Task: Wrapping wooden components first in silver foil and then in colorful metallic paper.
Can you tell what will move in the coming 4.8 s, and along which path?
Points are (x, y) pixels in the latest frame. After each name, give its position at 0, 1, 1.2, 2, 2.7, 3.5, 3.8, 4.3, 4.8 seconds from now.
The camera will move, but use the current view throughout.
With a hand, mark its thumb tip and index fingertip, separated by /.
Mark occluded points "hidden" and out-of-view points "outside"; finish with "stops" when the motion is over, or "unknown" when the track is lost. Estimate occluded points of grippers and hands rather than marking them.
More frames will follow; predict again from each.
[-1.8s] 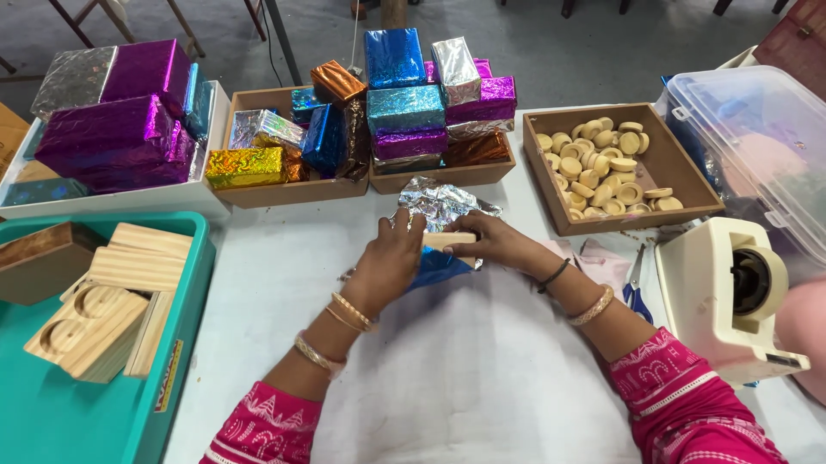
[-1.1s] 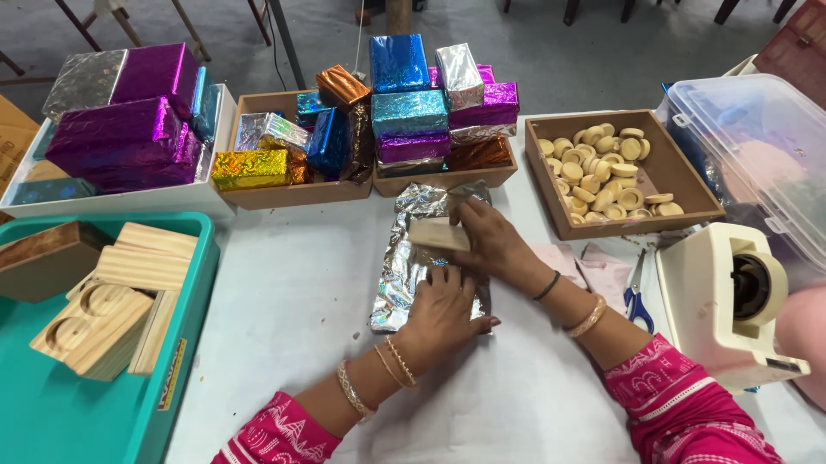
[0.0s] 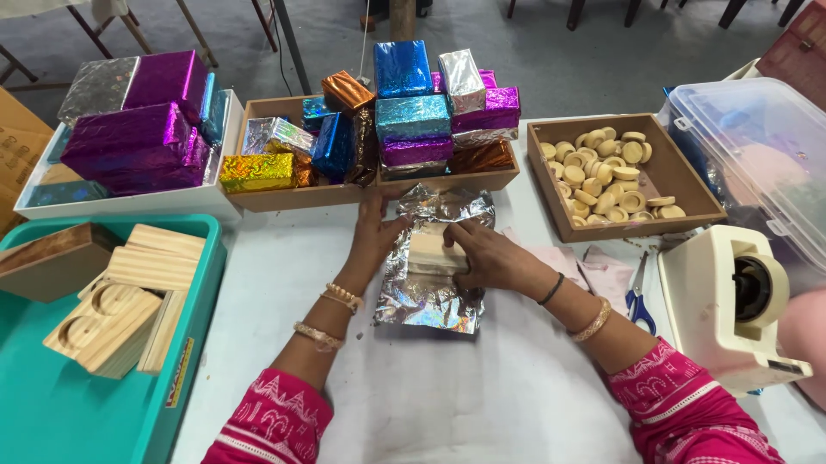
blue and silver foil wrapper: (434, 268) (441, 241) (440, 231) (443, 265) (440, 260) (442, 261) (440, 266) (433, 273) (430, 273)
left hand: (410, 217)/(396, 194) (408, 226)/(413, 196) (407, 220)/(391, 177) (402, 255)/(416, 250) (420, 265)/(425, 238) (420, 264)/(428, 244) (419, 263)/(425, 245) (416, 258)/(423, 234) (410, 242)/(414, 234)
right hand: (457, 283)/(452, 246) (467, 228)/(480, 181) (474, 225)/(486, 173) (479, 268)/(468, 260) (475, 277)/(472, 263) (477, 282)/(474, 272) (455, 258)/(464, 250) (435, 268)/(430, 236) (432, 271)/(427, 240)

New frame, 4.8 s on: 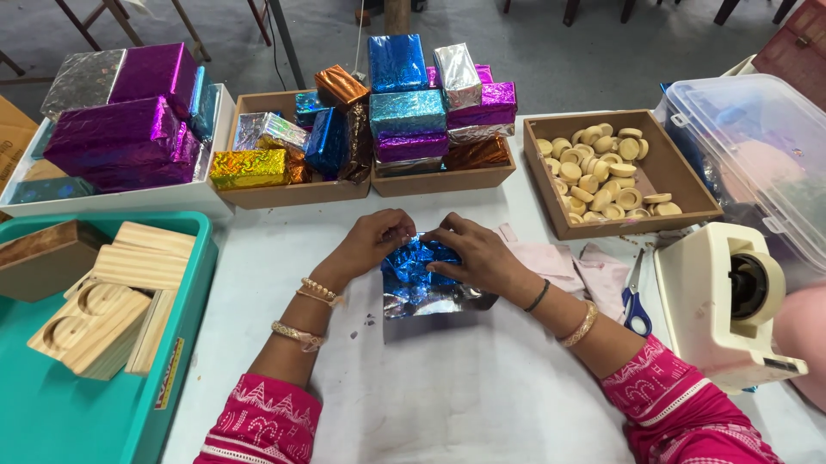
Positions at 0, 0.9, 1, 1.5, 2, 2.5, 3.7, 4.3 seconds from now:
left hand: (406, 241)/(410, 232) (399, 248)/(396, 240) (400, 245)/(394, 240) (399, 242)/(397, 240) (392, 244)/(395, 238) (395, 246)/(393, 238) (413, 261)/(410, 247) (413, 261)/(412, 245)
right hand: (428, 270)/(423, 239) (431, 257)/(423, 239) (432, 255)/(420, 233) (433, 258)/(415, 242) (433, 259)/(415, 242) (431, 260)/(412, 244) (440, 274)/(422, 234) (451, 305)/(443, 294)

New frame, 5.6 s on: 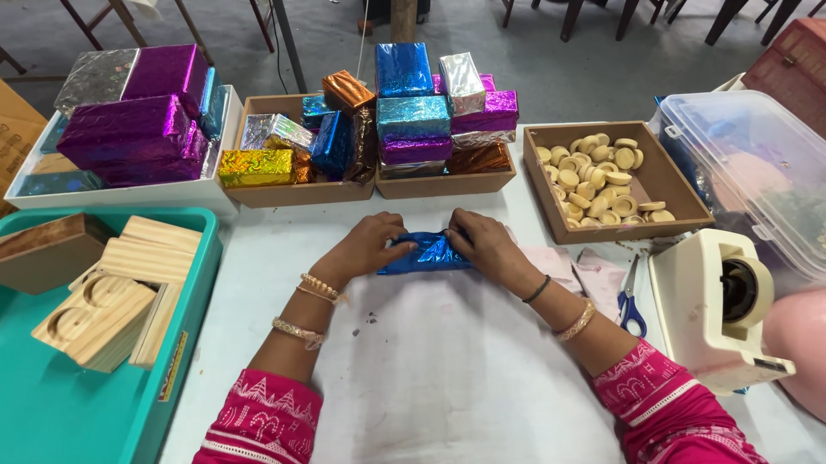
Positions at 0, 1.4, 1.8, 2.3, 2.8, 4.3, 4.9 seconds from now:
blue and silver foil wrapper: (429, 253) (443, 251) (451, 249) (453, 248) (452, 251) (452, 250) (433, 255)
left hand: (417, 254)/(406, 246) (422, 251)/(438, 241) (420, 248)/(436, 243) (423, 248)/(437, 238) (427, 248)/(437, 233) (434, 244)/(436, 236) (426, 240)/(428, 229)
right hand: (447, 231)/(457, 232) (464, 254)/(447, 222) (478, 253)/(463, 230) (488, 250)/(474, 231) (458, 234)/(455, 218) (474, 217)/(471, 213) (440, 249)/(430, 236)

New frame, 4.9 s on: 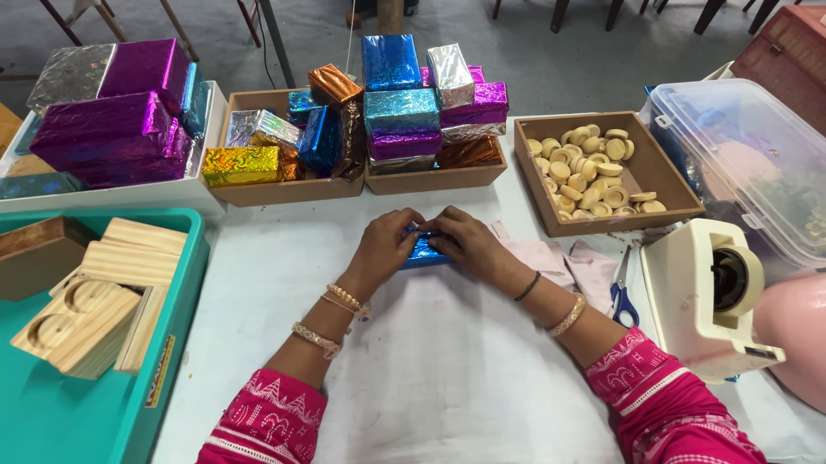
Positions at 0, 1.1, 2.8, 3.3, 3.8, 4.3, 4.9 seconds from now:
blue and silver foil wrapper: (425, 249) (426, 246) (448, 241) stops
left hand: (417, 234)/(420, 223) (423, 241)/(429, 218) (429, 243)/(438, 234) stops

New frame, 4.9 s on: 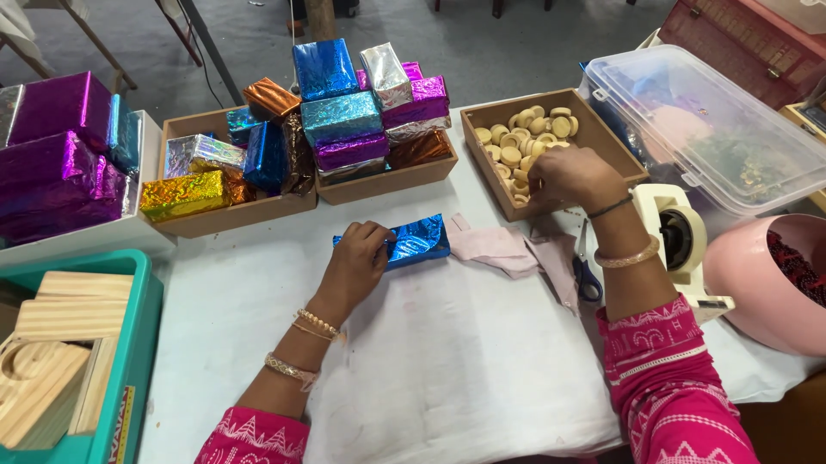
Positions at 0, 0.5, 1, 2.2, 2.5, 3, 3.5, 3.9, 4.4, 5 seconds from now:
blue and silver foil wrapper: (405, 242) (403, 244) (399, 247) (402, 245) (400, 247) (401, 248) (401, 246) (404, 245) (394, 219) (397, 216)
left hand: (383, 249)/(391, 239) (382, 249)/(390, 239) (384, 249)/(389, 238) (383, 246)/(392, 233) (383, 245)/(391, 225) (384, 247)/(392, 235) (380, 237)/(381, 219) (402, 269)/(396, 219) (397, 253)/(371, 198) (407, 248)/(365, 198)
right hand: (534, 208)/(537, 193) (535, 146)/(546, 142) (408, 224)/(406, 219) (413, 207)/(405, 204) (399, 231)/(404, 228) (404, 229)/(402, 230) (432, 191)/(420, 204) (438, 234)/(425, 215) (459, 215)/(458, 193) (404, 218)/(423, 159)

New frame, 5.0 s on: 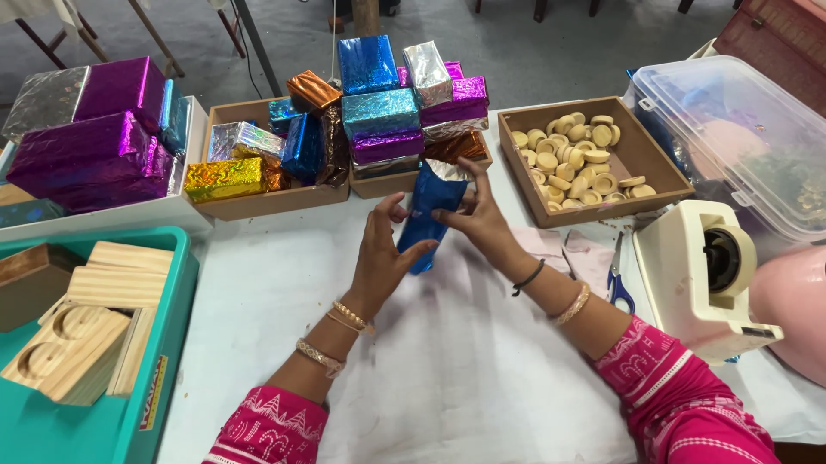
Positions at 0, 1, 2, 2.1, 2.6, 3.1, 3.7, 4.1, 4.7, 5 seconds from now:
blue and silver foil wrapper: (430, 214) (428, 244) (428, 249) (428, 249) (428, 249) (428, 247) (431, 249) (433, 247) (439, 247) (440, 247)
left hand: (438, 247)/(400, 194) (422, 223)/(414, 220) (424, 222)/(417, 222) (423, 220)/(417, 222) (413, 231)/(404, 228) (410, 224)/(402, 226) (413, 228)/(407, 224) (418, 238)/(421, 222) (428, 246)/(431, 226) (431, 247)/(432, 228)
right hand: (436, 217)/(459, 159) (432, 228)/(437, 203) (431, 227)/(435, 205) (432, 231)/(434, 204) (431, 231)/(430, 202) (431, 232)/(430, 203) (431, 231)/(429, 198) (436, 226)/(431, 196) (436, 215)/(433, 195) (437, 210)/(433, 189)

